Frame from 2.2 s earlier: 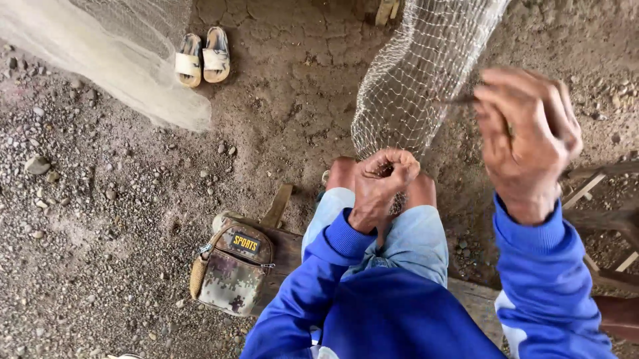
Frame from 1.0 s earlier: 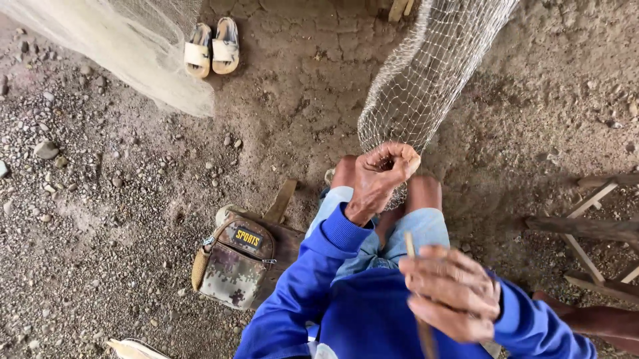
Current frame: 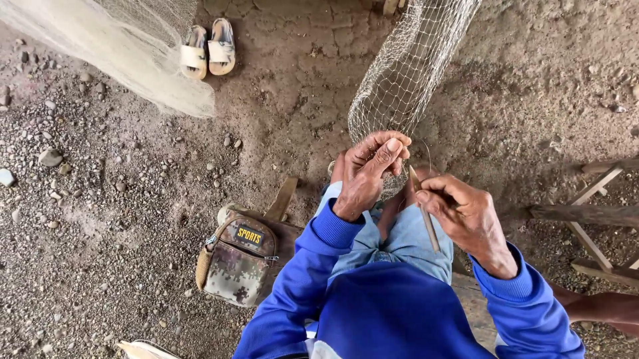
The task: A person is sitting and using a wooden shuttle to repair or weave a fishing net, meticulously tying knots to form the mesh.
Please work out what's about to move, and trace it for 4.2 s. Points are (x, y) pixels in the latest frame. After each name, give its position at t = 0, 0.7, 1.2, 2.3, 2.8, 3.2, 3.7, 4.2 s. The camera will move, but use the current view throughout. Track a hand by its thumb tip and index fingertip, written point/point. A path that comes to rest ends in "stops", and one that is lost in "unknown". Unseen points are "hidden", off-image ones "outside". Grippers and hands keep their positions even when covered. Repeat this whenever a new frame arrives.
wooden netting shuttle: (424, 209) (424, 188) (418, 161) (622, 85) (423, 280) (442, 167) (426, 167) (469, 178)
white open-mesh fishing net: (405, 80) (413, 82) (421, 79) (412, 74) (423, 76) (413, 77) (425, 79) (421, 76)
left hand: (396, 140)/(405, 138) (406, 148)/(414, 147) (411, 160)/(410, 162) (410, 158)/(409, 152) (426, 159)/(417, 142) (401, 154)/(411, 151) (411, 158)/(419, 153) (402, 172)/(412, 153)
right hand: (418, 196)/(419, 187) (425, 178)/(425, 175) (444, 181)/(451, 156) outside (445, 258)/(424, 248) (440, 174)/(441, 166) (419, 170)/(423, 156) (463, 176)/(467, 172)

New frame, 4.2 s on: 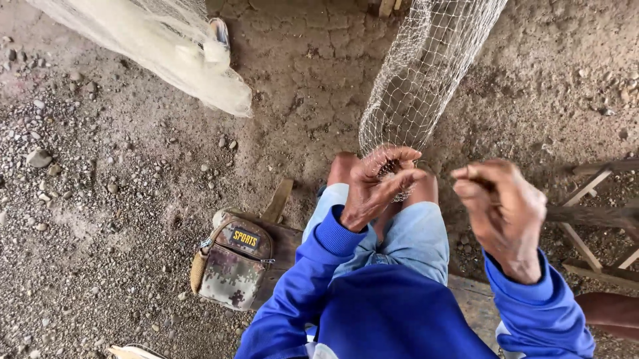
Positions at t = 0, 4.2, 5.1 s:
wooden netting shuttle: (469, 182) hidden (427, 219)
white open-mesh fishing net: (421, 80) (396, 71) (428, 73)
left hand: (402, 175)/(412, 157) (390, 143)/(391, 147) (409, 159)/(412, 167)

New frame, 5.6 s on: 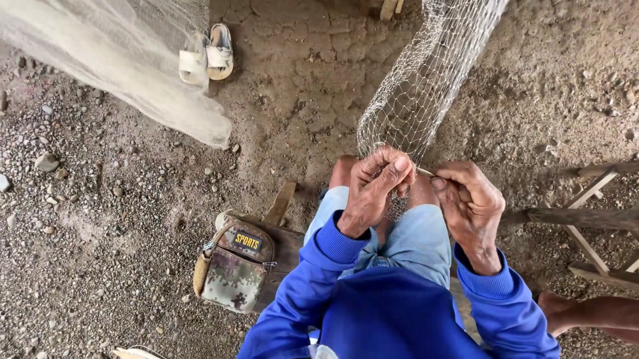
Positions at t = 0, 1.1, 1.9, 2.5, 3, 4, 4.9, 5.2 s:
wooden netting shuttle: (435, 177) (590, 304) (461, 125) (484, 82) (538, 168) (468, 275) (435, 260) (413, 269)
white open-mesh fishing net: (423, 82) (422, 82) (382, 74) (396, 75) (381, 77) (431, 94) (422, 94) (422, 92)
left hand: (403, 161)/(409, 170) (414, 173)/(412, 158) (375, 152)/(381, 149) (377, 156)/(382, 153) (369, 153)/(376, 156) (406, 176)/(408, 172) (393, 176)/(408, 171) (405, 183)/(408, 167)
right hand: (434, 177)/(437, 173) outside (462, 123)/(467, 118) (445, 114)/(432, 116) (593, 176)/(575, 194) (499, 283)/(482, 269) (433, 266)/(427, 241) (407, 274)/(393, 248)

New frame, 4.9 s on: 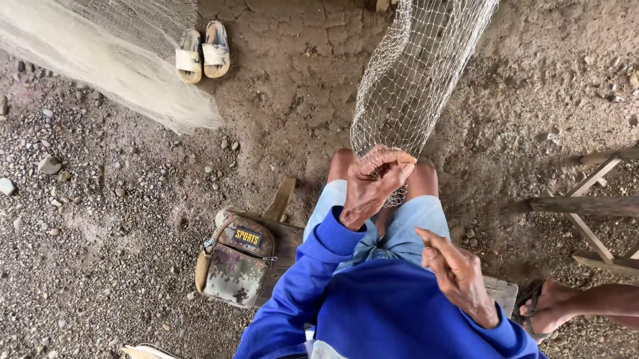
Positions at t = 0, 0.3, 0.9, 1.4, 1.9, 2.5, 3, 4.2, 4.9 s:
wooden netting shuttle: (431, 249) (408, 258) (423, 197) (435, 144) (441, 119) (410, 217) (387, 264) (399, 257) (471, 243)
white open-mesh fishing net: (414, 82) (413, 79) (400, 70) (407, 65) (410, 68) (398, 65) (403, 70) (418, 88) (411, 84)
left hand: (387, 166)/(403, 161) (399, 173)/(401, 156) (350, 154)/(376, 142) (399, 155)/(395, 154) (402, 158)/(397, 155) (395, 149)/(395, 144) (397, 154)/(389, 164) (408, 171)/(410, 172) (382, 163)/(398, 156)
right hand: (429, 255)/(423, 230) (402, 263)/(387, 238) (403, 241)/(363, 207) (431, 147)/(429, 141) (428, 136)/(425, 131) (409, 256)/(417, 261) (386, 252)/(376, 245) (394, 235)/(384, 238) (474, 239)/(464, 223)

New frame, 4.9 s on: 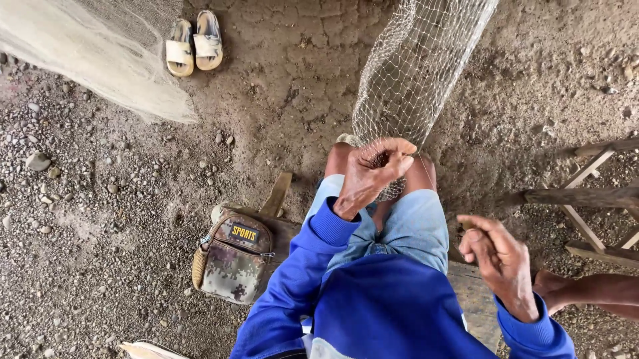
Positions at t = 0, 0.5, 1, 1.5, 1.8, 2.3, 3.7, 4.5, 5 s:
wooden netting shuttle: (471, 239) (417, 267) (498, 93) (446, 141) (421, 135) (465, 153) (412, 257) (424, 211) (419, 169)
white open-mesh fishing net: (411, 78) (402, 75) (397, 68) (415, 62) (415, 64) (405, 65) (394, 73) (399, 75) (417, 75)
left hand: (382, 159)/(398, 152) (407, 164)/(405, 159) (394, 155)/(396, 159) (400, 160)/(403, 157) (405, 156)/(405, 152) (400, 153)/(401, 138) (392, 155)/(395, 145) (392, 147)/(401, 142) (411, 162)/(410, 155)
right hand: (474, 235)/(464, 219) (415, 275)/(394, 251) (481, 123)/(485, 103) (433, 145)/(432, 137) (411, 160)/(414, 146) (467, 182)/(454, 168) (434, 261)/(402, 250) (418, 184)/(416, 184) (432, 157)/(432, 151)

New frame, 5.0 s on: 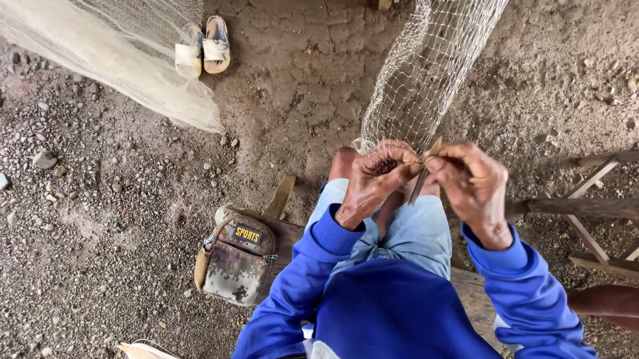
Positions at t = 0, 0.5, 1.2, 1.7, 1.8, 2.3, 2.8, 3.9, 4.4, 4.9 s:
wooden netting shuttle: (425, 172) (525, 144) (444, 162) (432, 174) (430, 175) (567, 163) (595, 158) (427, 176) (427, 164) (457, 180)
white open-mesh fishing net: (425, 80) (400, 72) (409, 75) (395, 80) (395, 80) (394, 79) (405, 76) (415, 80) (425, 81) (422, 77)
left hand: (418, 164)/(417, 157) (395, 151)/(401, 149) (396, 146)/(403, 138) (386, 143)/(391, 143) (383, 142)/(389, 142) (389, 151)/(393, 150) (384, 154)/(390, 154) (398, 155)/(407, 150) (418, 154)/(421, 146) (415, 175)/(408, 166)
right hand: (438, 160)/(438, 154) (574, 162)/(550, 123) (411, 177)/(414, 172) (402, 188)/(405, 186) (398, 187)/(401, 184) (574, 169)/(549, 152) (627, 139)/(605, 114) (421, 179)/(422, 176) (422, 172)/(426, 158) (457, 188)/(456, 173)

